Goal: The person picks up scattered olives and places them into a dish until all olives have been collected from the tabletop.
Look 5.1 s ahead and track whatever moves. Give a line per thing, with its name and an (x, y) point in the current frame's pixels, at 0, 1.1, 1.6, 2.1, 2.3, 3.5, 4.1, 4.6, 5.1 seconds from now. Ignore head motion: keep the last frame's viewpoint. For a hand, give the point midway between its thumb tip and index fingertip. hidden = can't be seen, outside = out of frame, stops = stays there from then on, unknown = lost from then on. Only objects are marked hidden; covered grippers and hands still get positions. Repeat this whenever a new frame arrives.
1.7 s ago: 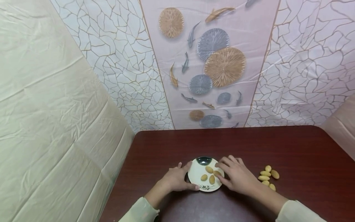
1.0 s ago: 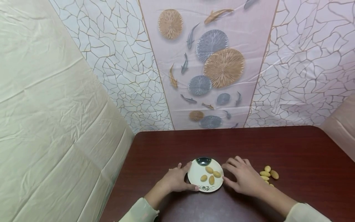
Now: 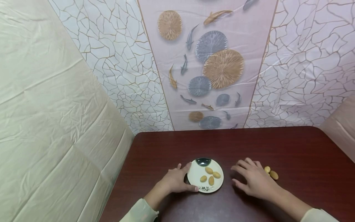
right hand: (234, 175) (248, 177) (253, 178) (255, 177) stops

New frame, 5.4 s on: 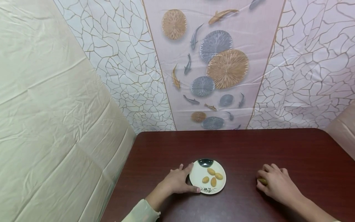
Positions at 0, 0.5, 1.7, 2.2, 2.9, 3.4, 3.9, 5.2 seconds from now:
yellow-green olive: (262, 181) (260, 180) (240, 176) (234, 174) (227, 174) (222, 175) (215, 174) (209, 176)
right hand: (259, 179) (256, 178) (237, 175) (232, 174) (225, 174) (220, 174) (214, 174) (208, 174)

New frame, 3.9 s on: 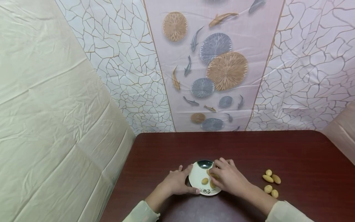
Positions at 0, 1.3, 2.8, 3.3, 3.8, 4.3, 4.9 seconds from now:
right hand: (213, 175) (207, 175) (208, 175) (209, 175) (212, 176) (217, 176) (222, 177)

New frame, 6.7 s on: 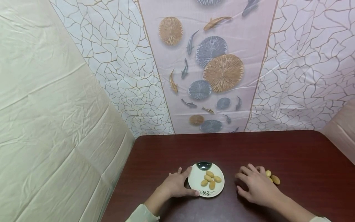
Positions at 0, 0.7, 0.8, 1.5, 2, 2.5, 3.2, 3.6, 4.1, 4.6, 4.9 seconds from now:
yellow-green olive: (267, 190) (267, 190) (267, 190) (267, 190) (267, 190) (267, 190) (266, 191) (266, 190) (266, 191) (260, 188) (257, 186)
right hand: (238, 182) (244, 183) (246, 183) (254, 185) (258, 185) (259, 185) (261, 186) (262, 188) (261, 188) (257, 187) (254, 185)

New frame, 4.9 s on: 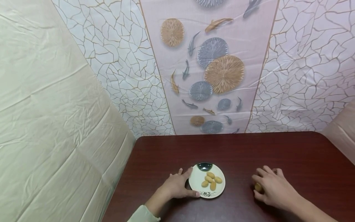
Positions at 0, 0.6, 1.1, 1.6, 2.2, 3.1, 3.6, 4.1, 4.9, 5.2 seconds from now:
yellow-green olive: (258, 187) (252, 183) (246, 182) (240, 180) (236, 179) (228, 178) (220, 179) (215, 179) (209, 180) (207, 178)
right hand: (255, 186) (250, 183) (245, 184) (239, 182) (234, 180) (227, 178) (220, 179) (214, 180) (208, 180) (207, 179)

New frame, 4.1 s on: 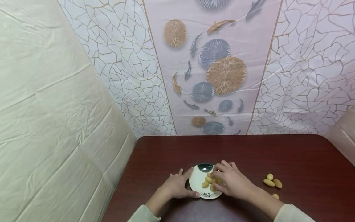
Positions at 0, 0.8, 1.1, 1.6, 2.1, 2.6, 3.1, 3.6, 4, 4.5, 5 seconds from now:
yellow-green olive: (215, 180) (209, 181) (208, 179) (205, 178) (204, 179) (203, 179) (195, 180) (202, 181) stops
right hand: (214, 181) (209, 181) (207, 179) (204, 177) (204, 179) (203, 179) (203, 179) (207, 178) (214, 180) (223, 179) (230, 180)

